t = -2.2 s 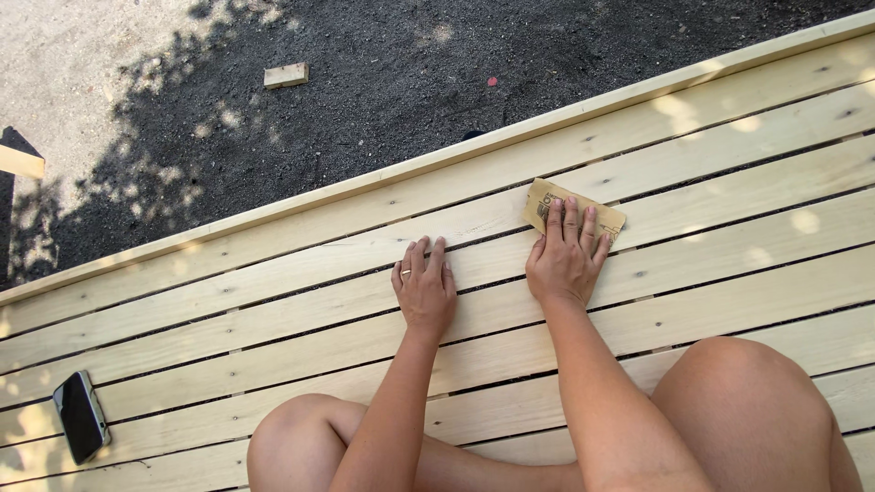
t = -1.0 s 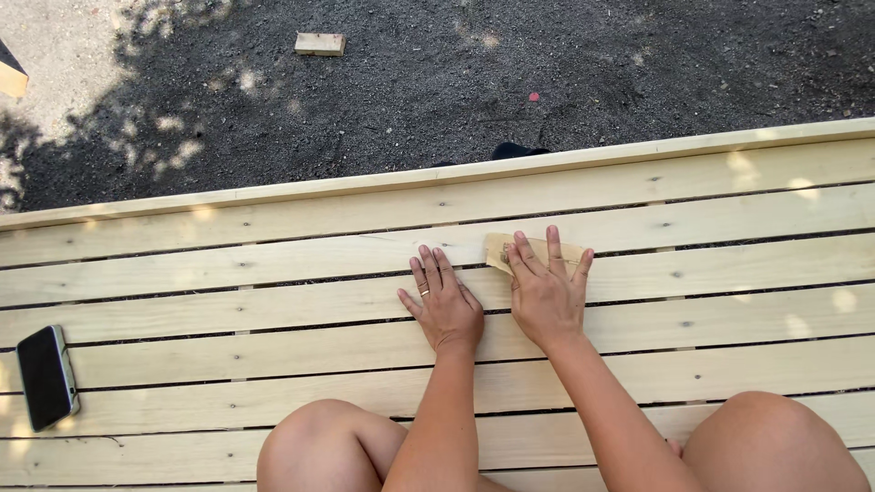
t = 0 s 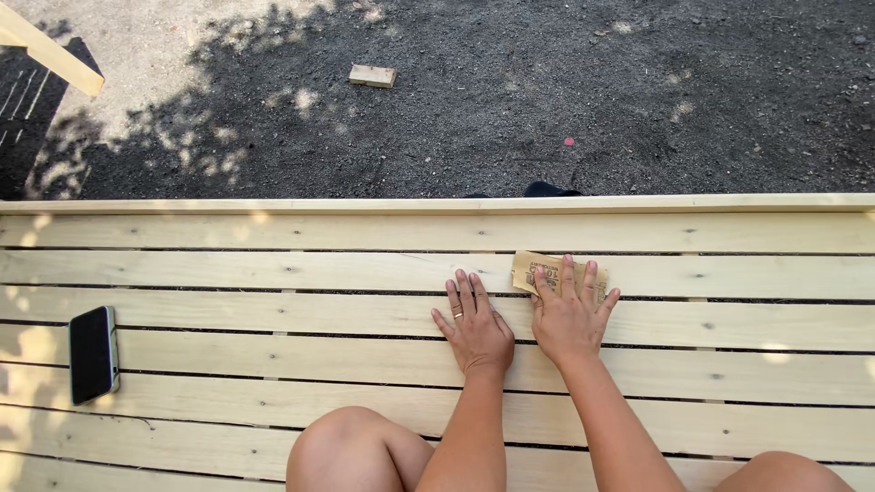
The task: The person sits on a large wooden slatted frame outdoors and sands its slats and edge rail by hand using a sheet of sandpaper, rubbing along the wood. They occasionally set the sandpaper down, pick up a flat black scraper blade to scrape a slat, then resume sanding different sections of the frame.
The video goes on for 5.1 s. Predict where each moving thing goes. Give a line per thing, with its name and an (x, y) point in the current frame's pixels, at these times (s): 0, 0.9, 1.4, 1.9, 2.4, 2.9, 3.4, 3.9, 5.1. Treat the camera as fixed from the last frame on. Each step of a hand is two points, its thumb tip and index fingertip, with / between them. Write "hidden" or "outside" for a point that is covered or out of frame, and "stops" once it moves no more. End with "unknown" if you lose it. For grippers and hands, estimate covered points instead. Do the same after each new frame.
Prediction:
sandpaper sheet with tan back and black grit: (559, 276) (554, 292) (549, 279) (540, 292) (522, 290) (525, 290) (670, 294) (647, 281) (583, 316)
right hand: (538, 302)/(538, 276) (530, 310)/(528, 280) (523, 305)/(523, 276) (526, 315)/(521, 288) (509, 313)/(500, 288) (508, 312)/(504, 288) (632, 303)/(641, 278) (625, 299)/(625, 272) (551, 319)/(539, 290)

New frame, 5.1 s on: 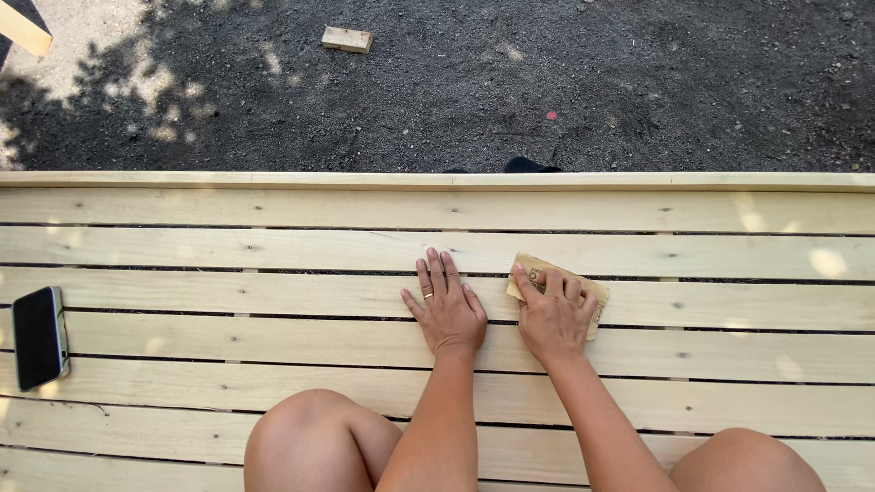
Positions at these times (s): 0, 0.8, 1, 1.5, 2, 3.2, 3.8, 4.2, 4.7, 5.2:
sandpaper sheet with tan back and black grit: (558, 294) (550, 299) (548, 275) (604, 301) (595, 302) (504, 273) (489, 274) stops
left hand: (464, 289)/(443, 253) (464, 287)/(442, 251) (465, 286)/(442, 251) (506, 286)/(486, 250) (506, 295)/(505, 261) (408, 248)/(394, 225) (391, 229)/(383, 223) (400, 223)/(395, 223) (387, 232)/(385, 232) (386, 222)/(391, 219)
right hand: (526, 297)/(515, 267) (517, 299)/(511, 269) (513, 278)/(508, 251) (559, 298)/(568, 268) (554, 296)/(564, 264) (504, 272)/(515, 279) (498, 274)/(514, 272) stops

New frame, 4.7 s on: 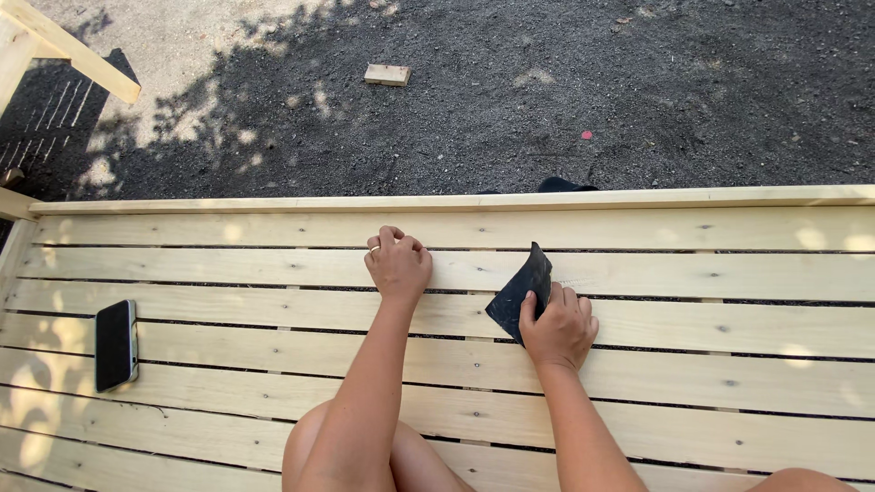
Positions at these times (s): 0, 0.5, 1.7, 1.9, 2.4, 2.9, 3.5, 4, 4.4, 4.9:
left hand: (422, 253)/(419, 253) (420, 243)/(425, 240) (475, 245)/(475, 252) (480, 242)/(477, 246) (487, 249)/(484, 254) (484, 251)/(484, 249) (488, 246)/(483, 251) (481, 241)/(483, 246) (479, 246)/(482, 254) (493, 247)/(487, 249)

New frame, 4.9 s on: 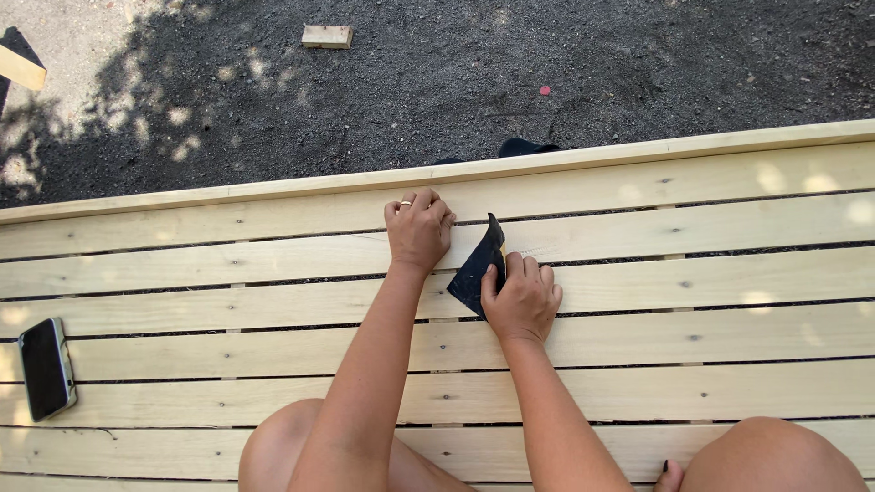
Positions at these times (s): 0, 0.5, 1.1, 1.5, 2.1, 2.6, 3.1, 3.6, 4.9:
sandpaper sheet with tan back and black grit: (480, 268) (483, 267) (482, 268) (480, 267) (477, 264) (454, 266) (476, 268) (476, 268) (480, 261)
left hand: (452, 215)/(446, 218) (448, 221)/(445, 220) (451, 221)/(446, 219) (450, 222)/(444, 224) (448, 216)/(436, 216) (423, 218)/(419, 222) (410, 241)/(395, 209) (421, 238)/(405, 207) (423, 239)/(412, 207)
right hand: (493, 269)/(507, 268) (494, 268)/(508, 266) (495, 268)/(509, 267) (493, 267)/(506, 268) (484, 265)/(498, 266) (463, 264)/(484, 253) (428, 226)/(442, 222) (454, 217)/(457, 214) (458, 323)/(494, 239)

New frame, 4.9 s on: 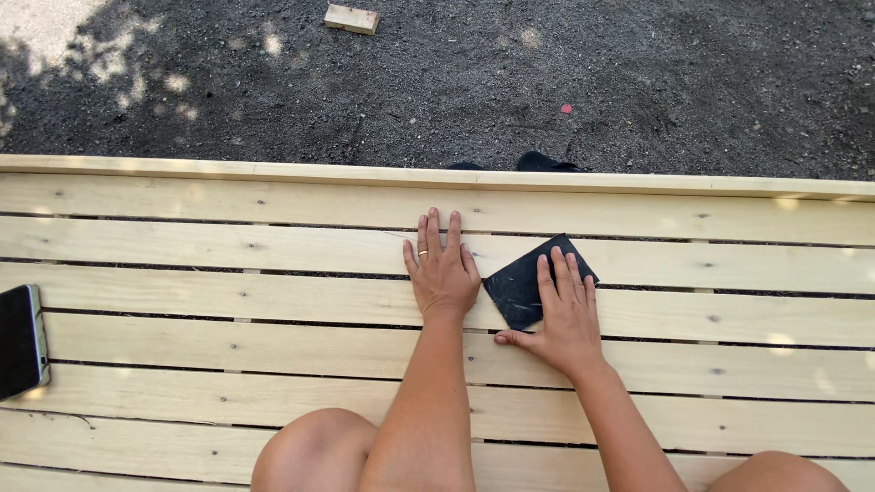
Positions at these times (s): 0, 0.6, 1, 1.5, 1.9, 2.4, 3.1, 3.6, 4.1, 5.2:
sandpaper sheet with tan back and black grit: (539, 282) (610, 278) (644, 285) (608, 267) (619, 276) (709, 290) (703, 288) (513, 254) (655, 255) (524, 294)
left hand: (463, 247)/(454, 212) (454, 253)/(447, 218) (449, 256)/(443, 222) (439, 262)/(434, 227) (442, 268)/(437, 230) (439, 265)/(430, 230) (450, 257)/(442, 222) (448, 260)/(439, 223) (449, 258)/(439, 222) (446, 245)/(431, 210)
right hand: (494, 341)/(543, 257) (657, 282)/(646, 281) (588, 273)/(642, 252) (548, 274)/(572, 233) (561, 270)/(591, 234) (649, 292)/(690, 260) (653, 291)/(699, 254) (476, 278)/(496, 231) (608, 248)/(659, 224) (487, 317)/(500, 269)

